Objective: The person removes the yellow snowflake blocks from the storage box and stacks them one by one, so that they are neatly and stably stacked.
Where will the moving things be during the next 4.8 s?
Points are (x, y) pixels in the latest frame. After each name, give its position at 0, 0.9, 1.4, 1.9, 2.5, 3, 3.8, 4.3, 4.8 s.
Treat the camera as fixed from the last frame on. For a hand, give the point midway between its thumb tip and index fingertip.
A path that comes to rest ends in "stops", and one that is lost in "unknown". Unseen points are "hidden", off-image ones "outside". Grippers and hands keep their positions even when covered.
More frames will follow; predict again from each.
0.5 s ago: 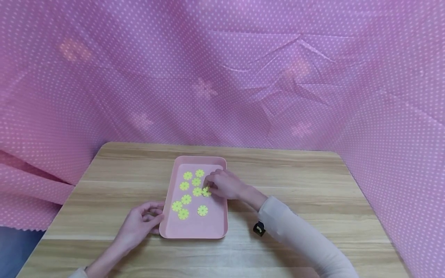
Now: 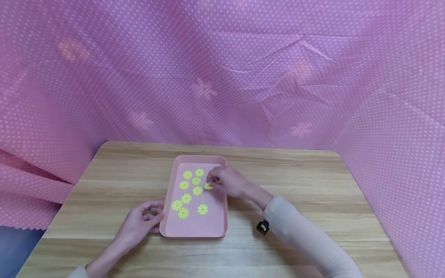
yellow snowflake block: (209, 186) (233, 175) (249, 177) (253, 183) (253, 186) (253, 188) stops
right hand: (206, 185) (232, 173) (248, 176) (253, 181) (251, 183) (251, 184) (240, 180) (220, 185) (203, 196)

